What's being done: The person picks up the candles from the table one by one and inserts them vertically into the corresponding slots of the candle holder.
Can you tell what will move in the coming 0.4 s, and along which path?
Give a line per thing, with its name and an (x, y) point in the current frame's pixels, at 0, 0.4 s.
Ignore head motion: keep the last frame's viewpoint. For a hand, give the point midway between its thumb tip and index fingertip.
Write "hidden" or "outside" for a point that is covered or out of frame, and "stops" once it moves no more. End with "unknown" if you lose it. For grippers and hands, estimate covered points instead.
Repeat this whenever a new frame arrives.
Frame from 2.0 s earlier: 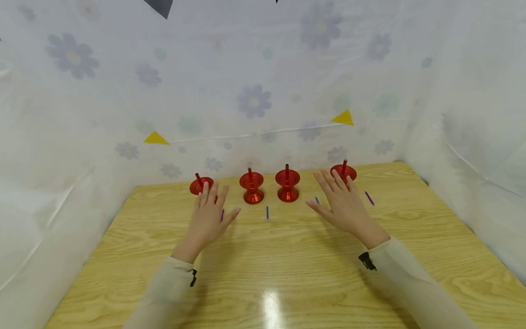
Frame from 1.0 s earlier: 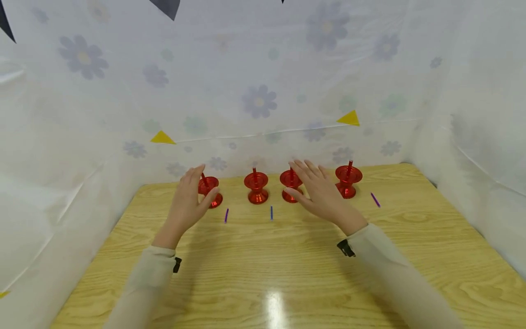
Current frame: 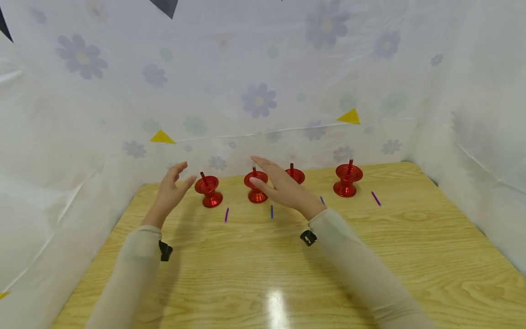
right hand: (253, 169) (241, 175)

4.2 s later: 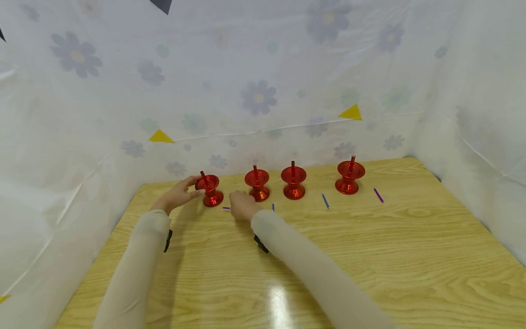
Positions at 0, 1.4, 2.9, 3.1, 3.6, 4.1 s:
purple candle: (228, 208) (215, 177) (201, 167) stops
right hand: (236, 207) (218, 183) (202, 168) (203, 169) (203, 170) (208, 175)

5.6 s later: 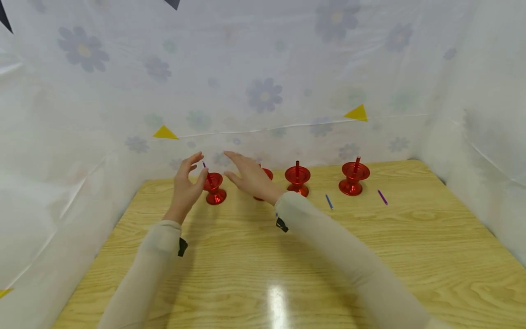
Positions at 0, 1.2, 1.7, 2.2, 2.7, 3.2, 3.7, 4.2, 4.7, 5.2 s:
blue candle: (277, 209) (277, 209) (277, 209) (277, 209) (277, 209) (277, 208) (277, 208) (275, 210) (274, 197) (269, 178)
left hand: (207, 162) (255, 169) (257, 174) stops
right hand: (226, 163) (271, 173) (273, 181) (276, 188) (274, 197) (276, 210) (277, 208) (282, 209) (282, 200) (274, 179)

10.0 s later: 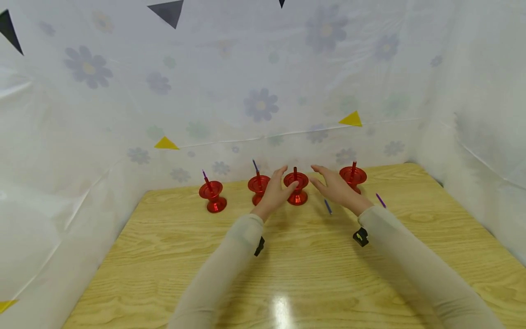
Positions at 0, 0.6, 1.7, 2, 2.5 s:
blue candle: (328, 207) (328, 207) (323, 204) (322, 206) (321, 187)
right hand: (313, 173) (318, 187) (329, 208) (330, 206) (328, 188)

